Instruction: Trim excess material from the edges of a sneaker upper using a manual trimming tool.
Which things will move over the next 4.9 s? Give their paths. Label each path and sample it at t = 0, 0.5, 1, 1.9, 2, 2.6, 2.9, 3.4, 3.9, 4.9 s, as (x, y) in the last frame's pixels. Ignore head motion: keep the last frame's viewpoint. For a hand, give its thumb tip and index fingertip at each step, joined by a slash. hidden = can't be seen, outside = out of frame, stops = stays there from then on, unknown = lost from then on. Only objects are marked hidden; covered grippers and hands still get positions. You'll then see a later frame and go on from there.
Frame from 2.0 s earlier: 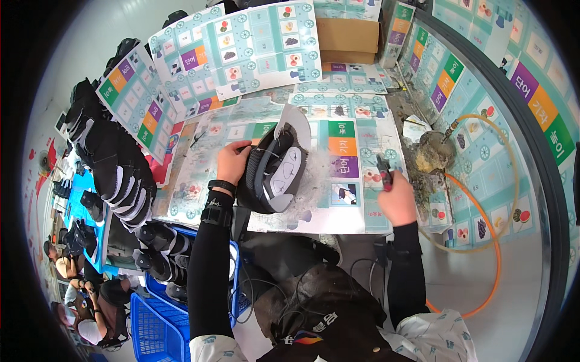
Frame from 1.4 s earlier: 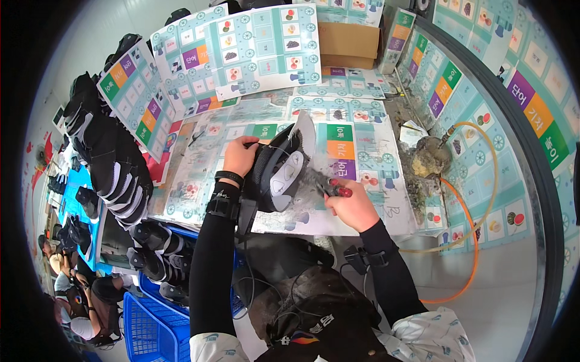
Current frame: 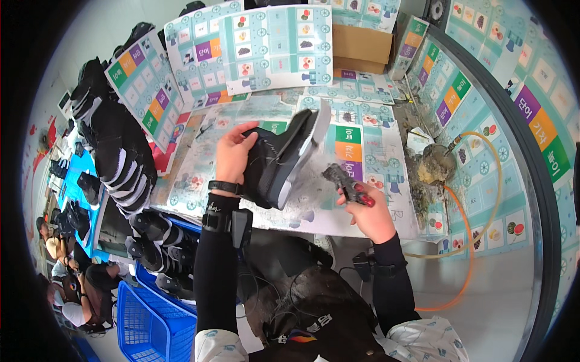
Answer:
black sneaker upper with white lining: (281, 160) (281, 153) (278, 157) (279, 155) (278, 133) (264, 164) (266, 169) (268, 174) (265, 176) (265, 178)
spray gun tool with red knob: (347, 185) (332, 177) (321, 186) (324, 193) (328, 184) (308, 178) (309, 182) (310, 185) (310, 179) (304, 181)
left hand: (258, 136)/(259, 125) (255, 133)/(255, 124) (251, 137)/(253, 128) (249, 126)/(252, 124) (240, 121)/(247, 118) (237, 145)/(241, 127) (238, 144)/(244, 135) (253, 135)/(238, 147) (245, 139)/(244, 145) (243, 143)/(241, 147)
right hand: (346, 204)/(341, 198) (339, 182)/(339, 179) (323, 193)/(323, 191) (329, 210)/(319, 198) (332, 205)/(322, 191) (315, 186)/(314, 181) (316, 192)/(314, 186) (317, 195)/(313, 187) (317, 194)/(313, 187) (309, 196)/(309, 192)

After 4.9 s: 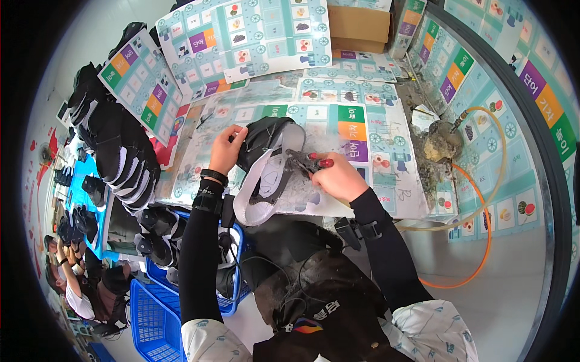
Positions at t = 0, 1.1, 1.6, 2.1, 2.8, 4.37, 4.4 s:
black sneaker upper with white lining: (269, 163) (271, 164) (266, 154) (233, 137) (279, 113) (274, 114) (273, 114)
spray gun tool with red knob: (309, 163) (314, 186) (377, 158) (377, 167) (338, 163) (344, 154) (342, 157)
left hand: (245, 128)/(243, 132) (247, 127)/(244, 131) (272, 141)/(268, 137) (199, 119)/(196, 127) (322, 112)/(308, 115) (315, 118)/(307, 119) (314, 119)/(306, 119)
right hand: (315, 178)/(315, 174) (322, 198)/(326, 199) (372, 180)/(365, 162) (375, 186)/(366, 166) (348, 171)/(345, 164) (353, 164)/(350, 160) (352, 165)/(349, 161)

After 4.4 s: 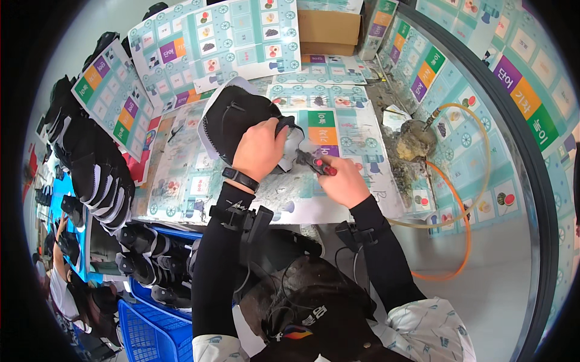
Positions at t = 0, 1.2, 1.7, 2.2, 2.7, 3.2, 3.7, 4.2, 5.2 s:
black sneaker upper with white lining: (243, 124) (241, 169) (241, 168) (240, 168) (230, 165) (218, 195) (222, 208) (240, 165) (239, 163)
spray gun tool with red knob: (314, 163) (313, 189) (312, 182) (310, 183) (351, 168) (359, 181) (359, 181) (352, 162) (317, 206)
left hand: (284, 126)/(276, 127) (263, 194)/(258, 180) (264, 196)/(259, 182) (262, 192)/(256, 180) (194, 170)/(192, 161) (165, 217)/(165, 199) (162, 217)/(166, 206) (208, 145)/(214, 150) (208, 144)/(211, 145)
right hand: (325, 170)/(322, 166) (321, 203)/(315, 195) (319, 198)/(315, 192) (316, 194)/(312, 189) (356, 182)/(358, 169) (266, 182)/(267, 170) (284, 156)/(290, 142) (353, 177)/(359, 171) (317, 218)/(316, 209)

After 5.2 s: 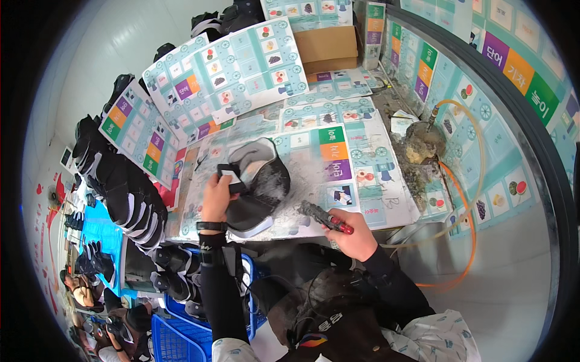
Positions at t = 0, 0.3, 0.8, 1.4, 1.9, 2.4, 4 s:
black sneaker upper with white lining: (256, 186) (259, 173) (254, 175) (257, 181) (253, 167) (258, 183) (88, 230)
spray gun tool with red knob: (324, 218) (337, 219) (322, 227) (324, 241) (326, 230) (317, 231) hidden
left hand: (227, 171)/(230, 172) (234, 152)/(233, 154) (235, 154)/(234, 154) (239, 153)/(240, 147) (230, 146)/(235, 138) (240, 161)/(246, 154) (65, 265)/(58, 264)
right hand: (329, 230)/(328, 221) (335, 231)/(336, 222) (324, 239)/(326, 231) (328, 254)/(327, 241) (331, 245)/(326, 232) (322, 243)/(321, 234) (313, 210)/(306, 201)

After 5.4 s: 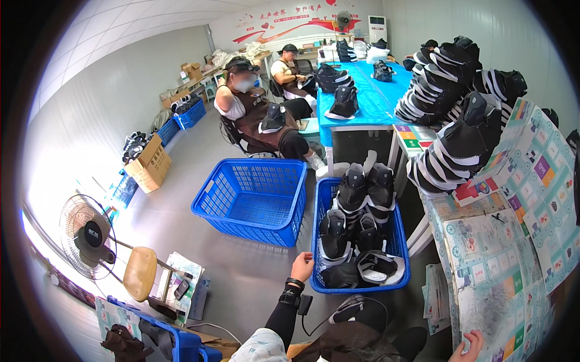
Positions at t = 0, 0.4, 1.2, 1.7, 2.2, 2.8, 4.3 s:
black sneaker upper with white lining: (379, 268) (379, 268) (379, 268) (379, 268) (379, 268) (377, 269) (464, 280)
left hand: (311, 257)/(310, 252) (311, 262)/(310, 257) (322, 266)/(322, 262) (346, 268)/(346, 265) (342, 264)/(341, 260) (356, 264)/(350, 261) (434, 276)/(430, 269)
right hand: (464, 342)/(468, 334) (463, 345)/(467, 337) (465, 345)/(467, 339) (466, 345)/(468, 338) (459, 345)/(459, 340) (446, 347)/(446, 343) outside

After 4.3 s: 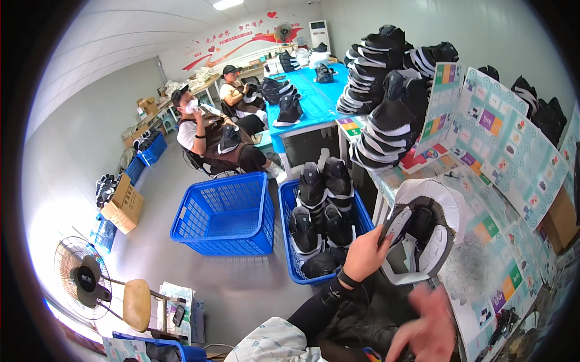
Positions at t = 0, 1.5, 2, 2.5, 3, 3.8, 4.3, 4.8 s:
black sneaker upper with white lining: (420, 231) (435, 241) (484, 233) (483, 240) (472, 237) stops
left hand: (390, 234)/(385, 230) (405, 238)/(395, 237) (468, 214)/(465, 211) (467, 242)/(474, 214) (348, 252)/(349, 241) (358, 283)/(361, 258) (351, 290)/(355, 271) (353, 289)/(355, 271)
right hand: (416, 346)/(425, 295) (486, 333)/(493, 325) (486, 338)/(501, 329) (447, 307)/(467, 283) (448, 321)/(402, 296) (319, 301)/(337, 270) (350, 334)/(339, 275) (358, 288)/(371, 303)

